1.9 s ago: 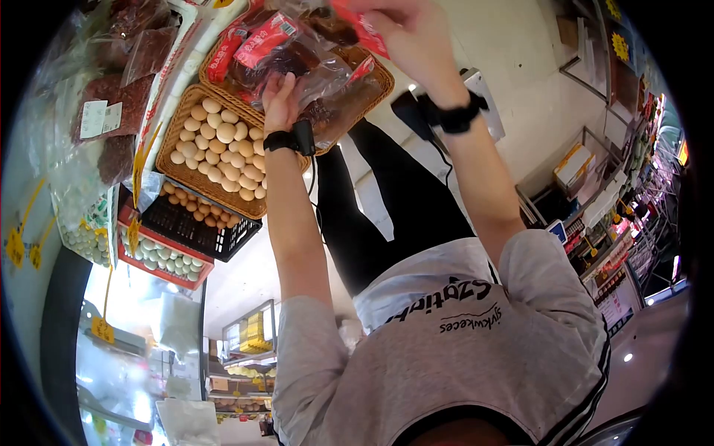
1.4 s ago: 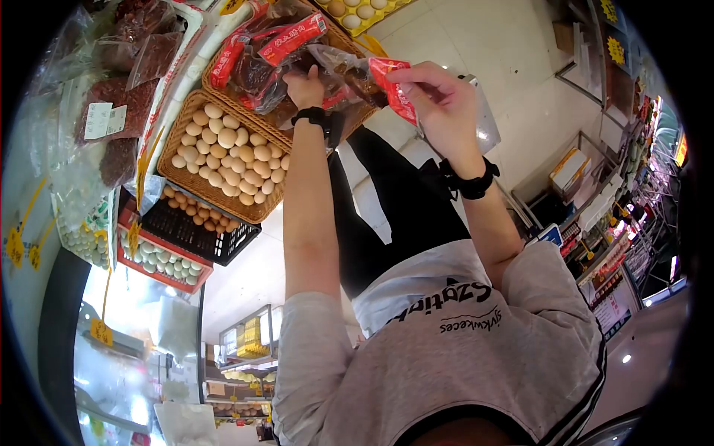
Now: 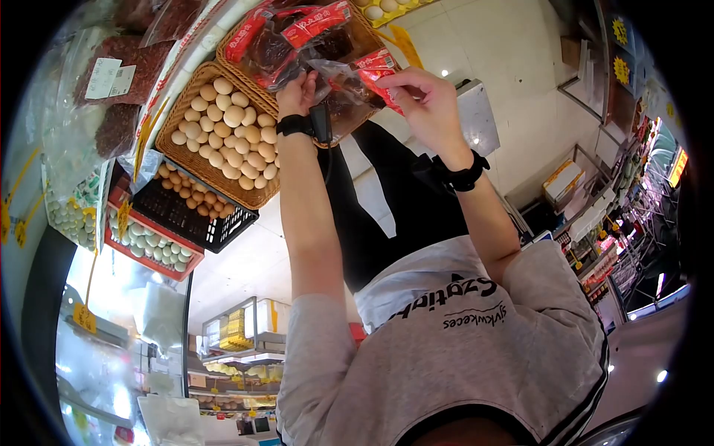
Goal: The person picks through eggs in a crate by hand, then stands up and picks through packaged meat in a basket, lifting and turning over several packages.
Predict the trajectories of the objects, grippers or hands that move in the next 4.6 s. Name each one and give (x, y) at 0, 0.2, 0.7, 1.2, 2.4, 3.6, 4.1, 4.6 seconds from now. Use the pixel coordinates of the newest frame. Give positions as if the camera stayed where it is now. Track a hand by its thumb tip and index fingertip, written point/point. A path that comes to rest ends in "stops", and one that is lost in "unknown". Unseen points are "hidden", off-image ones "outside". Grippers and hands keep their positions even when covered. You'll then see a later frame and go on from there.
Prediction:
red-labelled clear pack of glossy brown meat: (359, 83) (360, 83) (365, 89) (367, 90) (316, 51) (347, 35) stops
red-labelled clear pack with dark red meat slab: (290, 78) (290, 76) (295, 73) (299, 69) (292, 127) (328, 123) (320, 135) (300, 128)
left hand: (301, 72)/(306, 72) (303, 69)/(307, 73) (311, 71)/(300, 74) (319, 75)/(305, 79) (302, 139)/(268, 120) (314, 146)/(324, 166) (306, 164)/(306, 178) (280, 163)/(294, 148)
right hand: (396, 90)/(382, 84) (402, 93)/(388, 85) (405, 96)/(392, 90) (403, 97)/(390, 90) (304, 76)/(296, 58) (330, 85)/(332, 79) (324, 108)/(322, 106) (303, 123)/(297, 124)

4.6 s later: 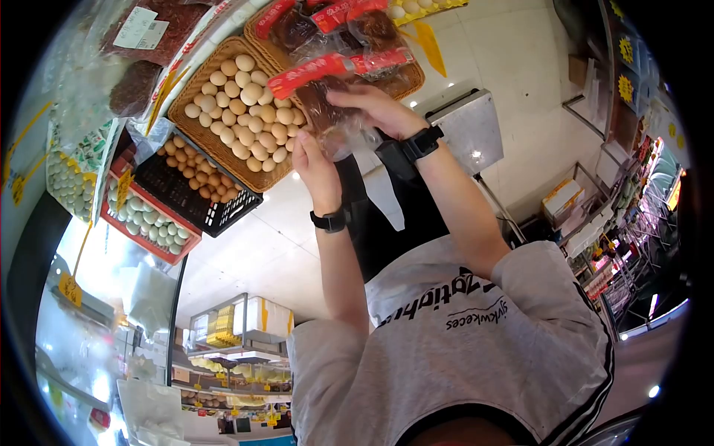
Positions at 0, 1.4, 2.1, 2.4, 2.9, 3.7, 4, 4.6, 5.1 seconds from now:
red-labelled clear pack of glossy brown meat: (371, 28) (371, 28) (371, 28) (371, 28) (371, 28) (346, 66) (334, 73) (346, 93) (359, 90)
red-labelled clear pack with dark red meat slab: (324, 100) (332, 108) (319, 59) (320, 59) (329, 47) (313, 42) stops
left hand: (300, 131)/(315, 120) (333, 110)/(309, 95) (310, 66)/(291, 63) (300, 56)/(288, 55) (318, 32)/(295, 29) (304, 67)/(309, 68) (290, 81)/(296, 81) (301, 102)/(306, 95) (346, 95)/(344, 91)
right hand: (329, 94)/(321, 97) (361, 125)/(354, 109) (346, 91)/(340, 83) (329, 103)/(318, 82) (324, 98)/(313, 83) (365, 74)/(368, 50) (363, 69)/(358, 60) (356, 74)/(355, 71) (374, 72)/(373, 77)

